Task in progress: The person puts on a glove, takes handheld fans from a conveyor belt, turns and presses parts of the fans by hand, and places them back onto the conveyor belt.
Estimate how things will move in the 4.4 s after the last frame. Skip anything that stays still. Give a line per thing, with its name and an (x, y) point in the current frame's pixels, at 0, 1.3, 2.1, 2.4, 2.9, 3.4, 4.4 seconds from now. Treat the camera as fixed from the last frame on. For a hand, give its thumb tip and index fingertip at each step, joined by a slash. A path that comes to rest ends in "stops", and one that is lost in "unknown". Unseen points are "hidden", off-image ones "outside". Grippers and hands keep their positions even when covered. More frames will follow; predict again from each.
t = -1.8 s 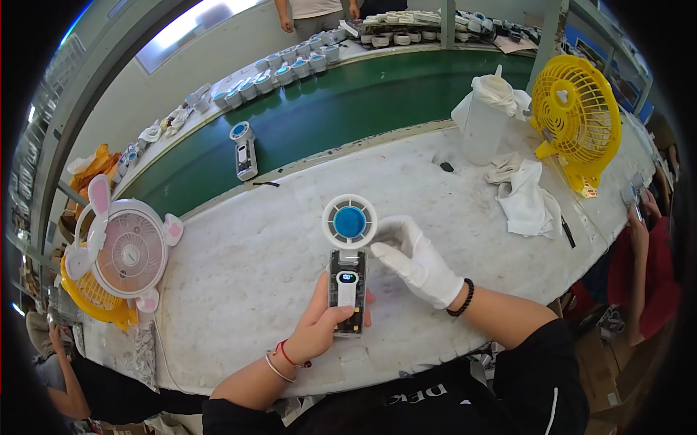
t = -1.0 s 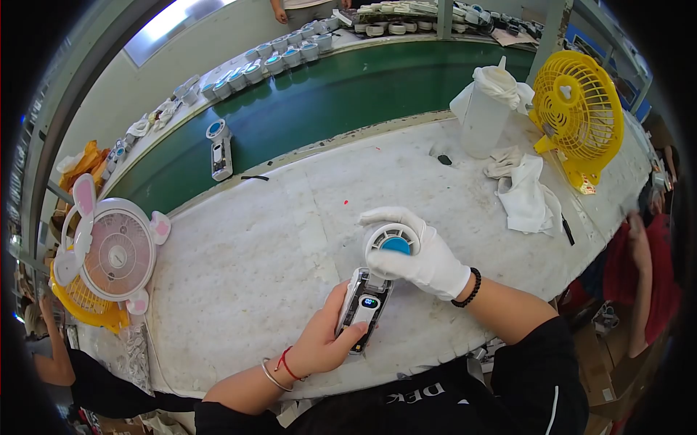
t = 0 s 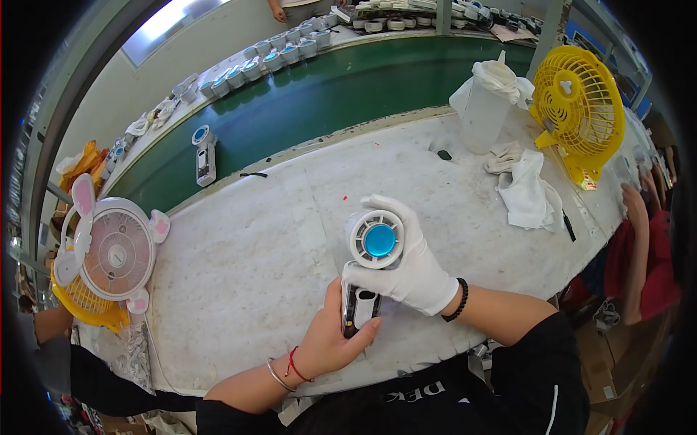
white handheld fan with blue center: (367, 274) (378, 282) (374, 264) (358, 283) (363, 295) (287, 267) (332, 278)
left hand: (374, 323)/(361, 282) (381, 336)/(367, 276) (364, 325)/(360, 273) (335, 315)/(337, 263) (337, 331)/(329, 286) (258, 309)/(288, 259) (298, 314)/(313, 271)
right hand: (351, 283)/(374, 197) (402, 238)/(384, 205) (372, 273)/(372, 195) (378, 287)/(361, 240) (384, 320)/(363, 250) (372, 265)/(359, 223) (370, 291)/(349, 228)

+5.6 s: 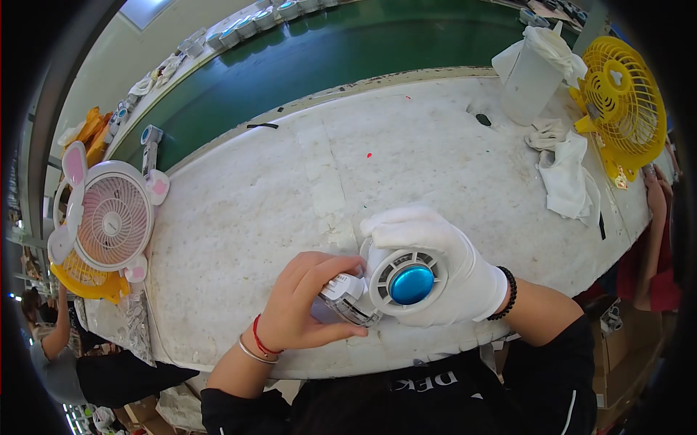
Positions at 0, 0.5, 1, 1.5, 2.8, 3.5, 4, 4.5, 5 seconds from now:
white handheld fan with blue center: (372, 287) (371, 293) (354, 304) (320, 286) (294, 277) (302, 252) (274, 187) (267, 63) (251, 69)
left hand: (365, 323)/(353, 263) (364, 334)/(355, 271) (350, 320)/(355, 267) (351, 309)/(347, 260) (342, 316)/(327, 246) (278, 248)/(324, 255) (260, 223)/(292, 217) (269, 80)/(250, 74) (362, 265)/(368, 259)
right hand: (388, 302)/(378, 238) (383, 309)/(375, 242) (389, 293)/(384, 230) (379, 270)/(373, 206) (402, 234)/(399, 166) (397, 206)/(398, 166) (404, 204)/(399, 166) (411, 200)/(402, 172) (416, 192)/(405, 173)

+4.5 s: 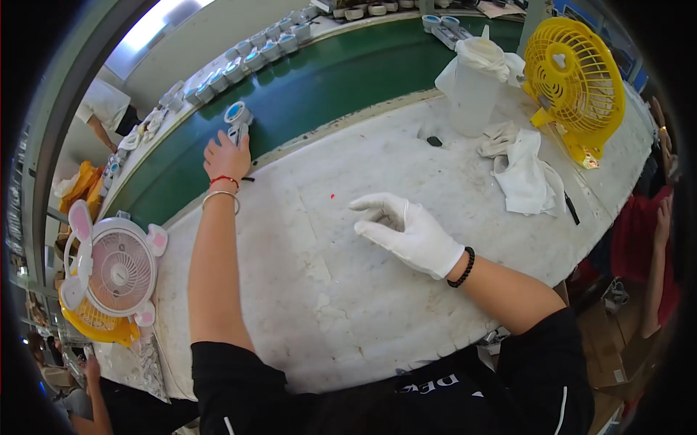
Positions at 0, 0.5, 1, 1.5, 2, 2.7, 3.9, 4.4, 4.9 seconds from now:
white handheld fan with blue center: (236, 125) (216, 153) stops
left hand: (241, 137)/(225, 133) (333, 291)/(336, 286) (322, 284)/(324, 281) unknown
right hand: (362, 231)/(354, 209) (364, 224)/(355, 209) (363, 227)/(354, 214) (364, 231)/(355, 217) (353, 246)/(343, 236) (357, 255)/(348, 248) (351, 269)/(346, 262) stops

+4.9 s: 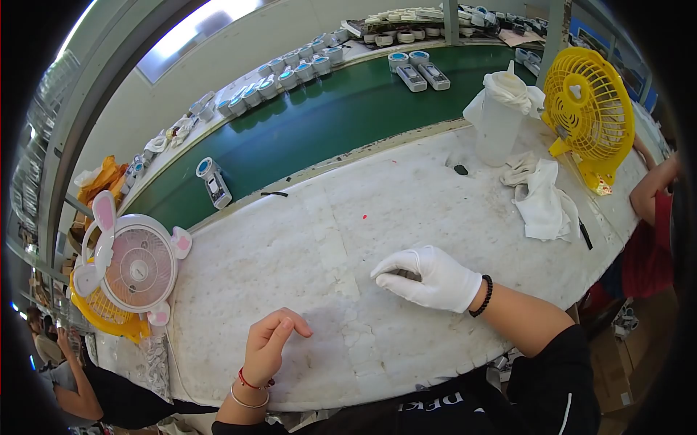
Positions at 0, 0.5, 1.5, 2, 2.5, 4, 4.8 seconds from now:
white handheld fan with blue center: (407, 72) (407, 72) (407, 72) (407, 72) (407, 72) (376, 76) (443, 228)
white handheld fan with blue center: (429, 70) (429, 70) (429, 70) (429, 70) (429, 70) (387, 81) (417, 237)
right hand: (385, 283)/(380, 279) (384, 284)/(380, 279) (385, 283)/(380, 279) (385, 283)/(380, 279) (386, 282)/(380, 278) (457, 238)/(454, 235) (453, 196)/(449, 175)

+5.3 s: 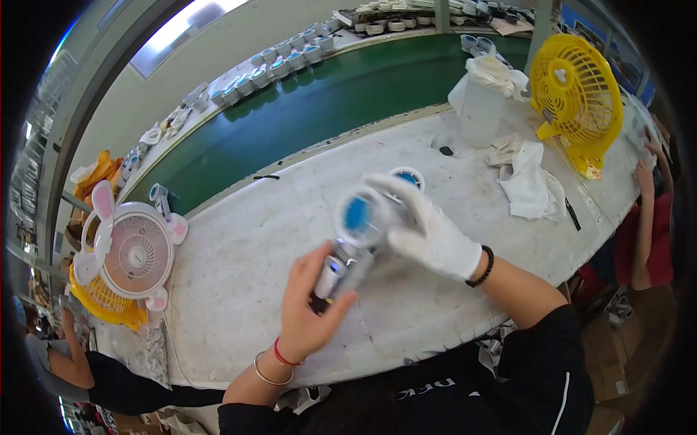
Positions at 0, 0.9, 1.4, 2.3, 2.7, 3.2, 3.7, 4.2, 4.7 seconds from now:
white handheld fan with blue center: (348, 248) (345, 258) (340, 255) (365, 253) (422, 223) (449, 178) (443, 180) (375, 107) (267, 124)
white handheld fan with blue center: (401, 196) (401, 196) (401, 196) (401, 196) hidden hidden hidden (387, 215) (397, 209)
left hand: (346, 291)/(323, 244) (351, 313)/(350, 273) (350, 311)/(341, 269) (326, 284)/(362, 284) (335, 230)/(383, 247) (361, 185)/(404, 210) (378, 197)/(413, 211) (343, 141)/(345, 141) (263, 142)/(249, 136)
right hand: (383, 243)/(378, 184) (397, 256)/(375, 224) (388, 273)/(371, 218) (403, 211)/(384, 218) (425, 191)/(414, 161) (457, 148)/(445, 124) (445, 148)/(444, 129) (395, 192)/(414, 147) (399, 205)/(408, 169)

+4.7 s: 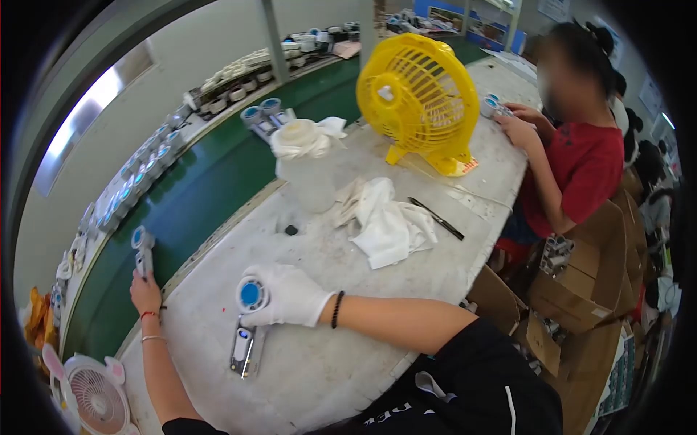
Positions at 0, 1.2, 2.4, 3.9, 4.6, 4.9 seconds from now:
white handheld fan with blue center: (143, 253) (112, 308) stops
white handheld fan with blue center: (249, 324) (262, 344) (262, 335) (250, 322) (253, 314) (247, 311)
left hand: (146, 272)/(133, 268) (264, 370)/(259, 345) (270, 368)/(255, 337) (245, 362)/(231, 326) (243, 358)/(225, 335) (239, 346)/(211, 324)
right hand: (249, 321)/(249, 279) (250, 310)/(238, 297) (247, 311)/(238, 285) (253, 298)/(244, 270) (268, 318)/(243, 256) (272, 321)/(249, 257)

